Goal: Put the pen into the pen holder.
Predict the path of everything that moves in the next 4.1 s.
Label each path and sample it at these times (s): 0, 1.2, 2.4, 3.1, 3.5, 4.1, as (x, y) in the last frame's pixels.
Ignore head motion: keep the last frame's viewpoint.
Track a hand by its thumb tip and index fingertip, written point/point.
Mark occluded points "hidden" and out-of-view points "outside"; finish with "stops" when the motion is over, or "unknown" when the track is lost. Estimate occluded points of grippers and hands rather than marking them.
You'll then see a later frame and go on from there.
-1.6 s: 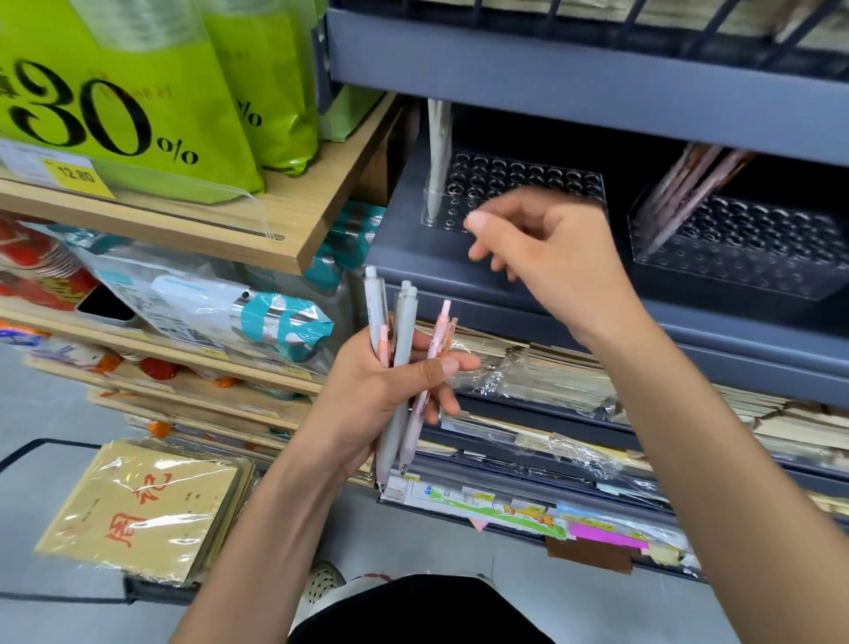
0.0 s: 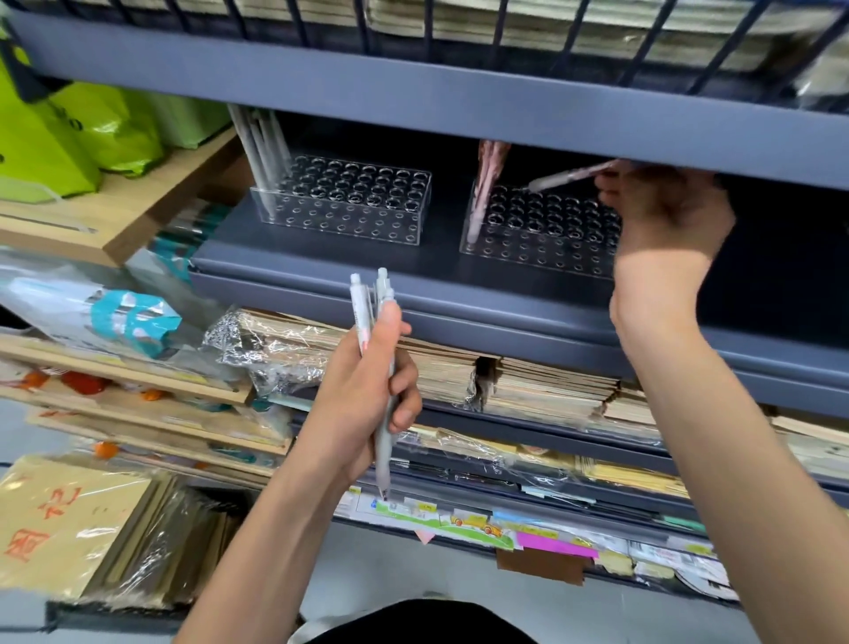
gray pen: (385, 392) (377, 366) (330, 162) (295, 149) (280, 143) (233, 136)
gray pen: (386, 332) (373, 323) (243, 329) (176, 319) (180, 315) (244, 286)
gray pen: (363, 339) (347, 322) (200, 316) (111, 303) (112, 296) (157, 295)
pink pen: hidden (345, 387) (207, 394) (107, 377) (107, 372) (154, 367)
left hand: (395, 303)/(408, 336) (382, 342)/(395, 346) (218, 284)/(257, 318) (153, 303)/(146, 313) (160, 292)/(157, 304) (204, 285)/(204, 295)
right hand: (620, 183)/(629, 164) (541, 152)/(532, 152) (366, 165)/(360, 150) unknown

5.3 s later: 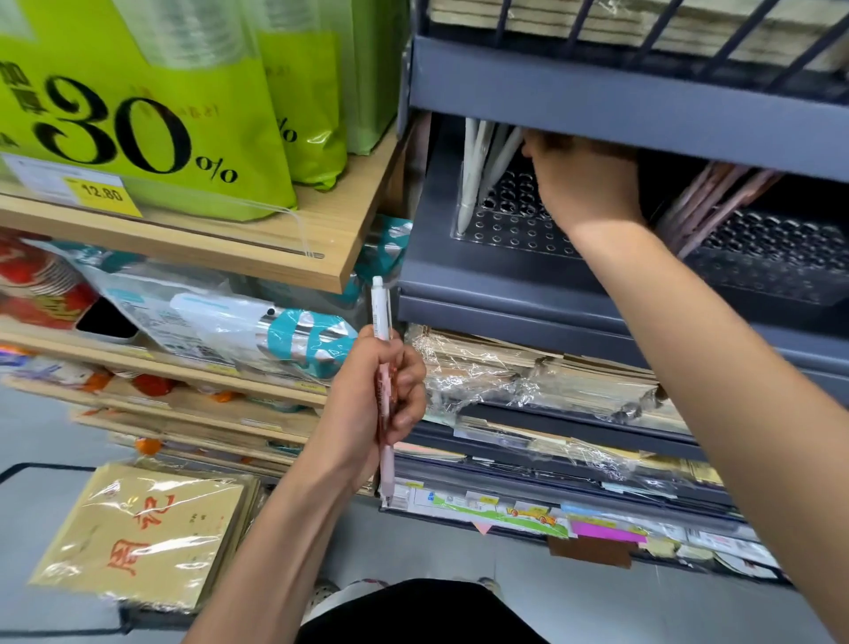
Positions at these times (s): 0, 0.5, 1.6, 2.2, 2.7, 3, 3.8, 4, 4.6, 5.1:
gray pen: (383, 348) (389, 348) (492, 291) (521, 161) hidden hidden (498, 168) stops
pink pen: (386, 422) (380, 423) (461, 414) (422, 400) (411, 386) (421, 380) (698, 333) (789, 324) (812, 209) (727, 202)
left hand: (399, 345)/(401, 376) (404, 352)/(406, 378) (470, 321)/(506, 357) (432, 347)/(441, 352) (431, 332)/(442, 342) (429, 345)/(447, 343) (635, 367)/(647, 359) (704, 377)/(702, 364) (666, 346)/(638, 303) (662, 341)/(637, 297)
right hand: (539, 116)/(531, 132) (524, 150)/(512, 163) (513, 278)/(504, 263) (563, 140)/(557, 141) unknown

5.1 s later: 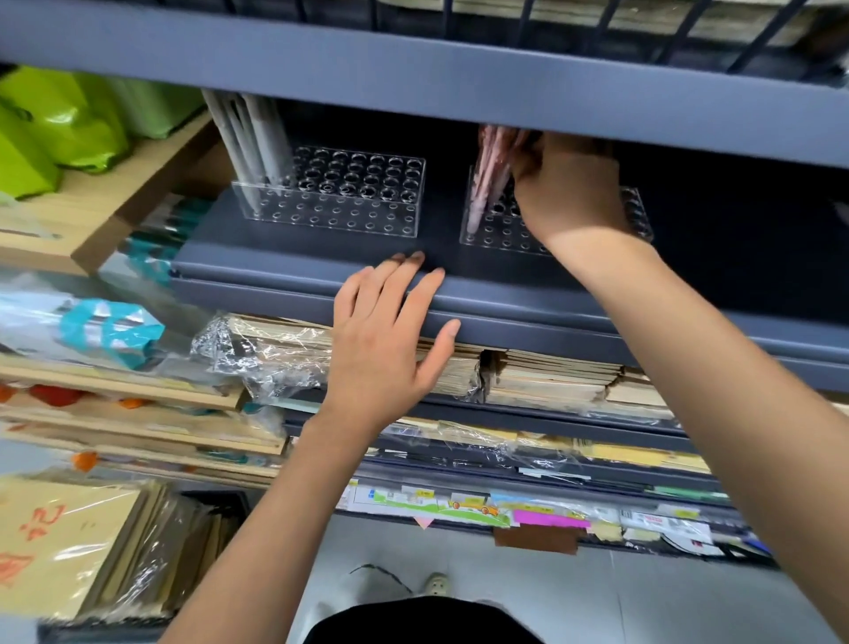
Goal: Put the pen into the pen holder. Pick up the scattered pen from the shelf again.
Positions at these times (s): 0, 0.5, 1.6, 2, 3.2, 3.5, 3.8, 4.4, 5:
bunch of gray and pink pens: hidden hidden hidden hidden outside outside outside (815, 244) outside
left hand: (445, 310)/(428, 267) (441, 317)/(429, 268) (488, 627)/(495, 641) outside outside outside outside (847, 248)/outside (844, 297)/outside
right hand: (523, 141)/(529, 141) (522, 146)/(529, 140) outside outside outside outside outside outside outside

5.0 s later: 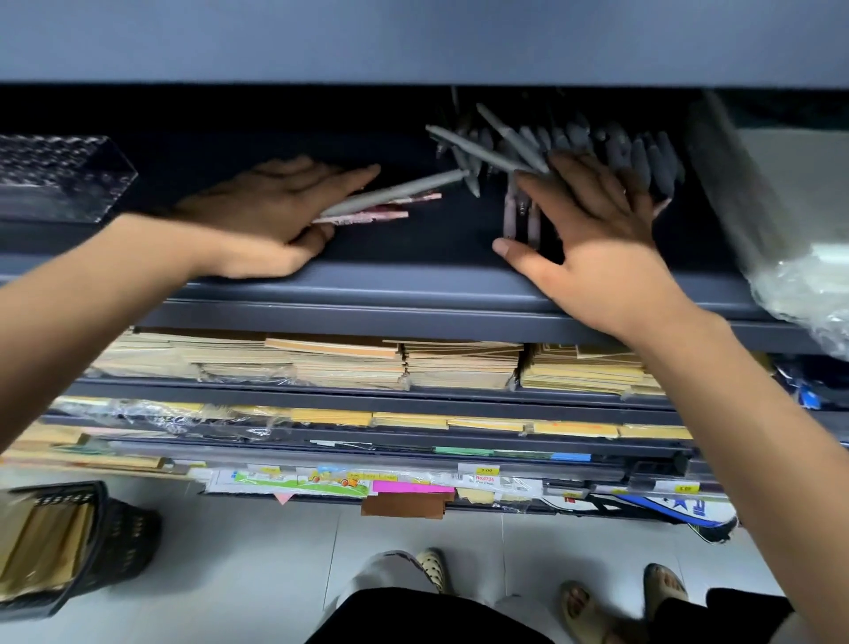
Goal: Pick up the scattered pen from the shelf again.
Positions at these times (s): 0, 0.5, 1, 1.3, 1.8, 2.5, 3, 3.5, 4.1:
bunch of gray and pink pens: (358, 203) (335, 219) (332, 222) (336, 215) (346, 203) (359, 202) (324, 196) (328, 183) (380, 183)
left hand: (328, 230)/(368, 165) (331, 249)/(308, 174) (318, 210)/(304, 177) (289, 174)/(260, 176) (313, 170)/(306, 171) (340, 163)/(339, 157) (352, 230)/(344, 155) (368, 170)/(326, 212) (433, 184)/(387, 213)
right hand: (504, 240)/(524, 177) (443, 210)/(430, 195) (404, 211)/(403, 209) (396, 200)/(384, 200) (408, 146)/(393, 151) (385, 134)/(361, 134) (485, 179)/(488, 162) (436, 187)/(443, 186) (516, 170)/(498, 140)

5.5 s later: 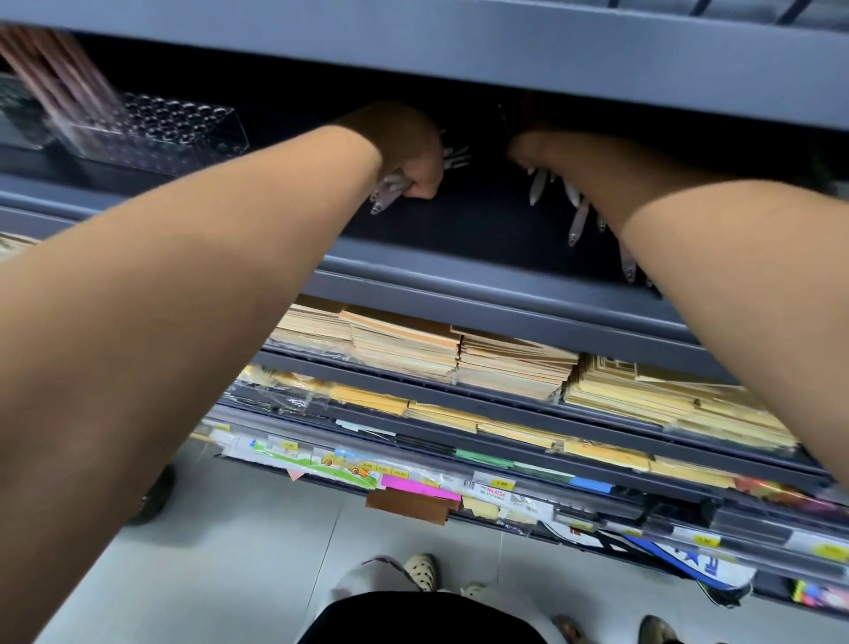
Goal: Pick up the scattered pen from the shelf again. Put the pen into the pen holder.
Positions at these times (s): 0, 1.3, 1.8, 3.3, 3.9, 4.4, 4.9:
bunch of gray and pink pens: (414, 173) (485, 216) (348, 372) outside outside outside outside
pink pen: hidden (672, 222) (551, 341) outside (51, 71) (80, 89) (74, 88)
gray pen: hidden hidden (357, 335) outside outside outside outside
left hand: (404, 192)/(386, 211) (517, 240)/(489, 253) (394, 392)/(382, 360) outside outside outside outside
right hand: (516, 143)/(516, 120) (632, 279)/(622, 289) (521, 376)/(515, 399) outside (60, 77)/(51, 62) (61, 64)/(94, 62) (58, 75)/(82, 59)

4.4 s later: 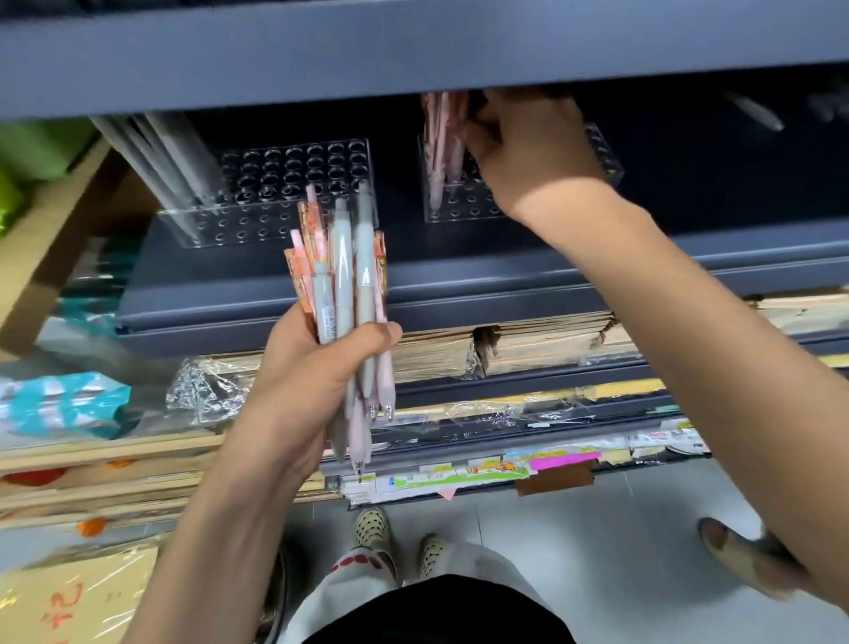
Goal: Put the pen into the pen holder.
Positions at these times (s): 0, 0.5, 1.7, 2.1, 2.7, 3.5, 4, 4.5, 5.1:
bunch of gray and pink pens: (345, 319) (355, 346) (250, 337) (178, 357) (158, 376) (128, 397) (113, 403) (118, 396) (116, 384)
gray pen: (366, 289) (372, 315) (267, 287) (200, 296) (189, 222) (174, 170) (172, 174) (179, 175) (131, 180)
left hand: (394, 329)/(383, 311) (406, 347)/(401, 334) (315, 346)/(301, 313) (242, 361)/(238, 329) (217, 367)/(192, 357) (184, 386)/(167, 375) (172, 394)/(152, 389) (174, 387)/(151, 386) (172, 382)/(176, 362)
right hand: (465, 114)/(469, 104) (461, 128)/(461, 103) (269, 216)/(271, 220) (215, 204)/(217, 224) (188, 226)/(184, 202) (167, 141)/(201, 146) (178, 173)/(190, 168) (177, 169)/(194, 169) (178, 239)/(198, 267)

